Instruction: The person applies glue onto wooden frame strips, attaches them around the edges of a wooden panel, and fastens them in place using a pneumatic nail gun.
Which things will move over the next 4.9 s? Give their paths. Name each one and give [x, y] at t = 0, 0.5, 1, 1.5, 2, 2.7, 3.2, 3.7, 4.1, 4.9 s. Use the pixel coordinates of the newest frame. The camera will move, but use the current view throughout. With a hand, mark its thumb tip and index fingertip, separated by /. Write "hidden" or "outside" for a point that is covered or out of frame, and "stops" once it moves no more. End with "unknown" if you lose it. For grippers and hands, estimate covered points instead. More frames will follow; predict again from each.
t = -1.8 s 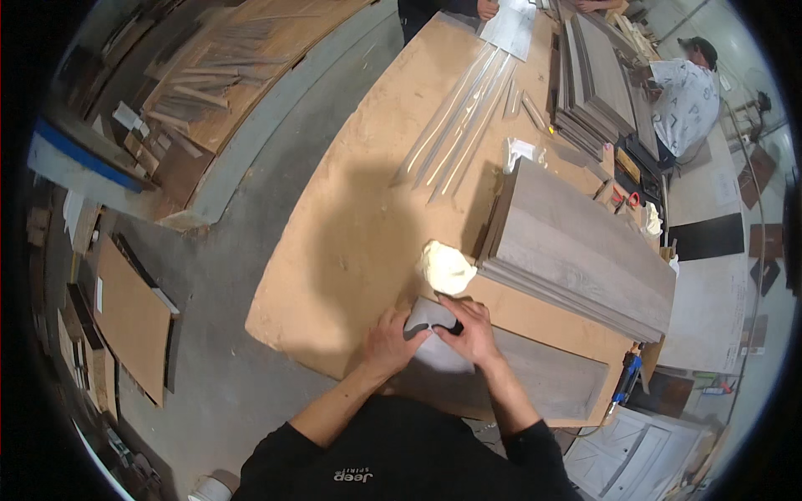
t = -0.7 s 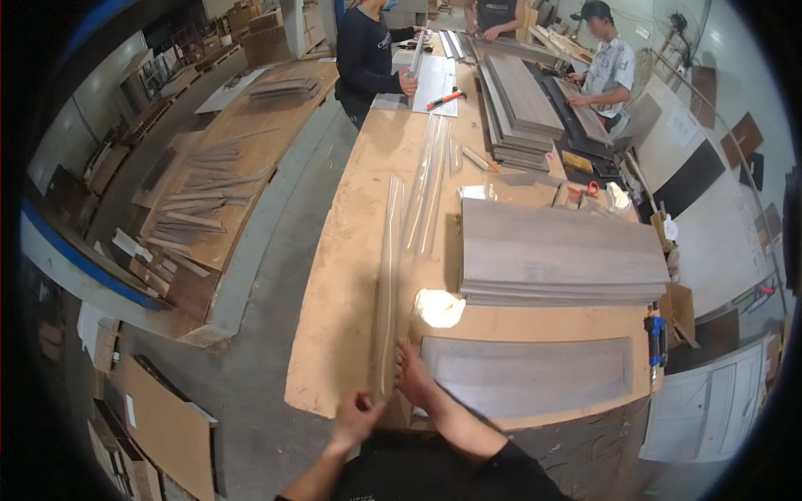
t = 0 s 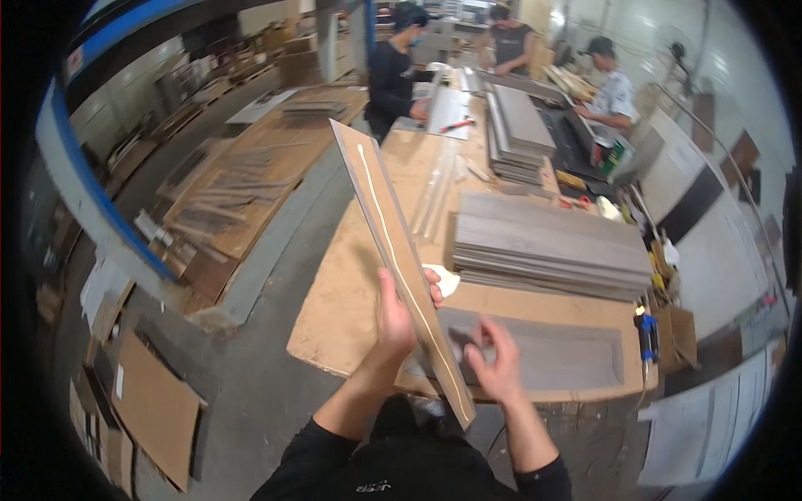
long gray mitered wooden frame strip: [402, 269] [480, 297] [479, 289] [459, 295] [427, 301] [427, 333] [425, 350] [431, 363] [420, 349] [407, 341]
left hand: [375, 266]/[430, 267] [457, 304]/[489, 306] [449, 289]/[497, 297] [428, 277]/[481, 290] [390, 262]/[437, 267] [353, 251]/[389, 253] [337, 257]/[370, 259] [331, 265]/[364, 265] [339, 270]/[366, 268] [336, 283]/[361, 284]
right hand: [465, 351]/[477, 318] [478, 275]/[506, 213] [462, 347]/[481, 304] [448, 384]/[468, 347] [448, 413]/[464, 382] [465, 442]/[478, 417] [478, 461]/[486, 440] [494, 454]/[505, 430] [464, 453]/[470, 426] [462, 428]/[470, 406]

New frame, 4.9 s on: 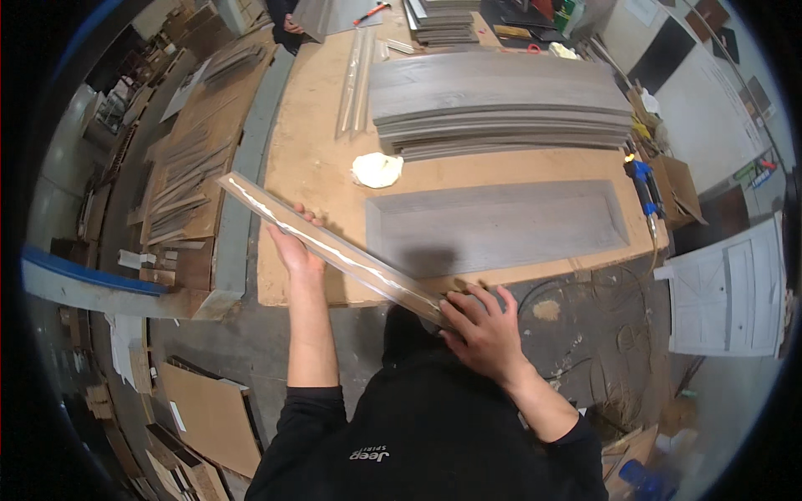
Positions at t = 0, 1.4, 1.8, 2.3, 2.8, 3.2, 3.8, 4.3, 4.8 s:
long gray mitered wooden frame strip: [338, 253] [338, 296] [342, 299] [341, 301] [328, 291] [320, 288] [325, 278] [331, 277] [320, 283]
crumpled pale yellow cloth: [376, 169] [390, 170] [399, 179] [380, 227] [343, 252] [286, 257] [253, 269] [276, 264] [330, 263]
left hand: [269, 216]/[294, 207] [276, 300]/[282, 280] [287, 305]/[298, 283] [294, 303]/[312, 284] [296, 302]/[305, 281] [299, 297]/[308, 274] [308, 288]/[315, 275] [312, 286]/[317, 271] [302, 292]/[311, 272]
right hand: [446, 336]/[445, 309] [401, 181]/[404, 164] [417, 159]/[394, 167] [392, 211]/[375, 214] [337, 229]/[327, 236] [272, 249]/[279, 250] [239, 271]/[243, 268] [264, 265]/[269, 260] [323, 258]/[327, 254]

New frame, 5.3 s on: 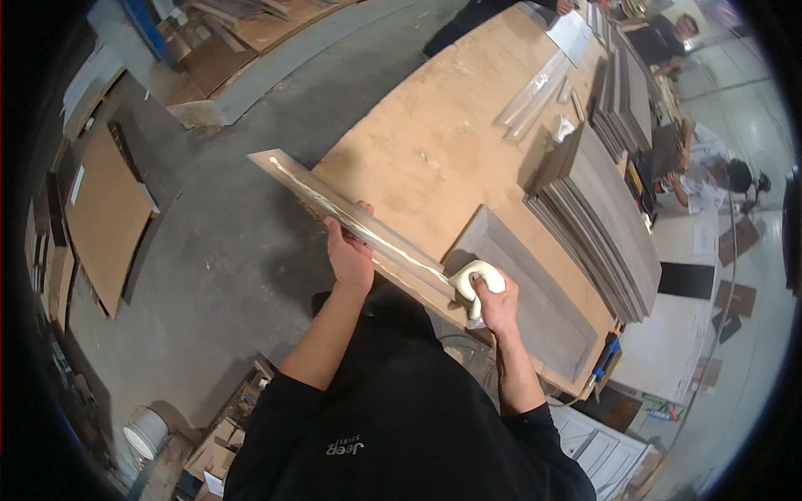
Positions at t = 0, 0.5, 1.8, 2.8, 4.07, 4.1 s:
long gray mitered wooden frame strip: [372, 233] [382, 253] [389, 258] [289, 256] [516, 302] [516, 302]
crumpled pale yellow cloth: [477, 283] [508, 313] [519, 334] [502, 176] [523, 179] [523, 179]
left hand: [328, 214]/[349, 198] [320, 215]/[344, 200] [318, 214]/[339, 199] [188, 237]/[204, 218] [455, 235]/[476, 241] [467, 244]/[486, 251]
right hand: [473, 274]/[474, 273] [505, 305]/[505, 304] [516, 330]/[518, 327] [502, 174]/[487, 163] [549, 357]/[550, 335] [556, 363]/[554, 342]

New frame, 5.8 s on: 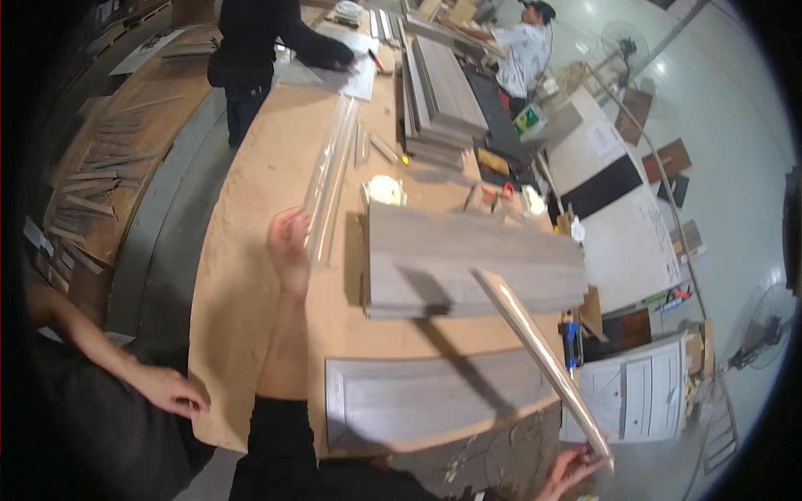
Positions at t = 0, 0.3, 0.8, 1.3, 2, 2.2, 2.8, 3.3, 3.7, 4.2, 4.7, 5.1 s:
long gray mitered wooden frame strip: [551, 369] [489, 377] [515, 439] [617, 397] [482, 442] [467, 449] [451, 427] [453, 413] [453, 413] [454, 413] [460, 413] [451, 413]
left hand: [301, 216]/[303, 210] [356, 401]/[344, 389] [468, 466]/[476, 453] [528, 446]/[522, 426] [458, 460]/[471, 440] [443, 461]/[447, 446] [440, 443]/[437, 425] [439, 430]/[438, 411] [439, 428]/[440, 410] [439, 430]/[442, 411] [441, 431]/[446, 408] [489, 433]/[498, 427]
right hand: [606, 455]/[605, 435] [581, 405]/[572, 388] [578, 407]/[567, 395] [585, 444]/[577, 404] [481, 452]/[486, 431] [499, 446]/[510, 432] [519, 395]/[507, 409] [514, 388]/[505, 400] [514, 390]/[505, 402] [514, 391]/[506, 403] [519, 399]/[508, 405] [561, 411]/[548, 406]

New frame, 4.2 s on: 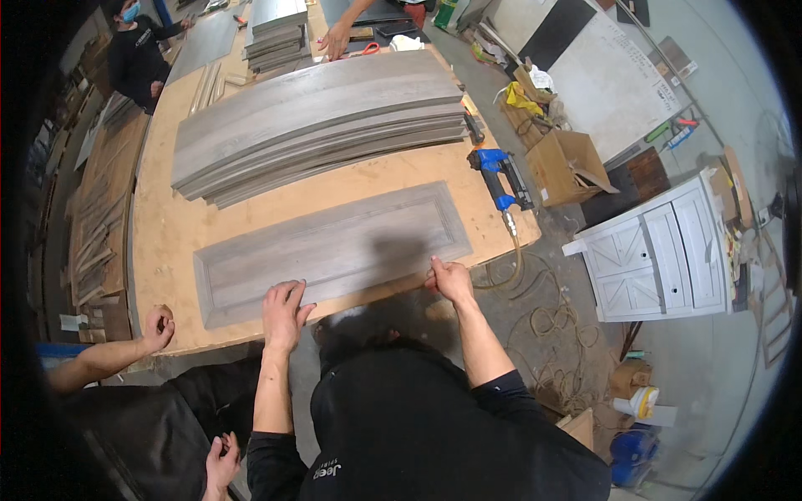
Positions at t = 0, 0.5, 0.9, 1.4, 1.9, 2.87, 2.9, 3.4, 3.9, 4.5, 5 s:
long gray mitered wooden frame strip: [338, 288] [344, 287] [330, 287] [330, 287] [330, 287] [319, 301] [318, 300] [319, 295] [318, 295] [331, 289] [342, 289]
left hand: [313, 307]/[304, 283] [318, 309]/[306, 278] [362, 307]/[366, 298] [376, 256]/[380, 245] [357, 265]/[349, 250] [266, 316]/[256, 306] [260, 310]/[252, 301] [281, 326]/[270, 311] [271, 326]/[260, 312] [304, 301]/[298, 281] [320, 306]/[320, 282]
right hand: [433, 256]/[431, 275] [436, 265]/[432, 277] [504, 277]/[471, 269] [412, 307]/[384, 293] [389, 272]/[382, 242] [470, 223]/[477, 201] [469, 223]/[477, 200] [492, 225]/[500, 212] [482, 244]/[489, 228] [469, 251]/[477, 232] [472, 251]/[477, 233]

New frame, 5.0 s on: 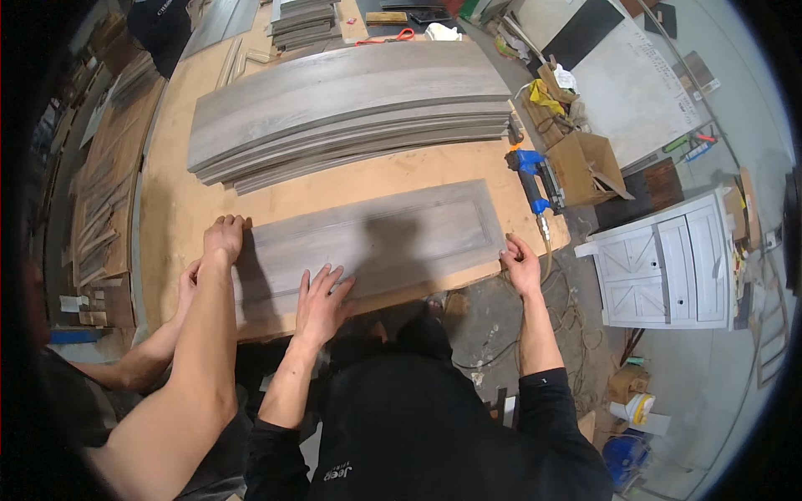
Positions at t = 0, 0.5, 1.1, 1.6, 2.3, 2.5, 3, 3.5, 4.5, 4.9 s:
long gray mitered wooden frame strip: [370, 286] [371, 284] [358, 292] [351, 291] [349, 297] [350, 297] [349, 297] [343, 300] [349, 295] [349, 296]
left hand: [348, 304]/[349, 279] [351, 301]/[351, 278] [360, 302]/[358, 279] [363, 298]/[359, 276] stops

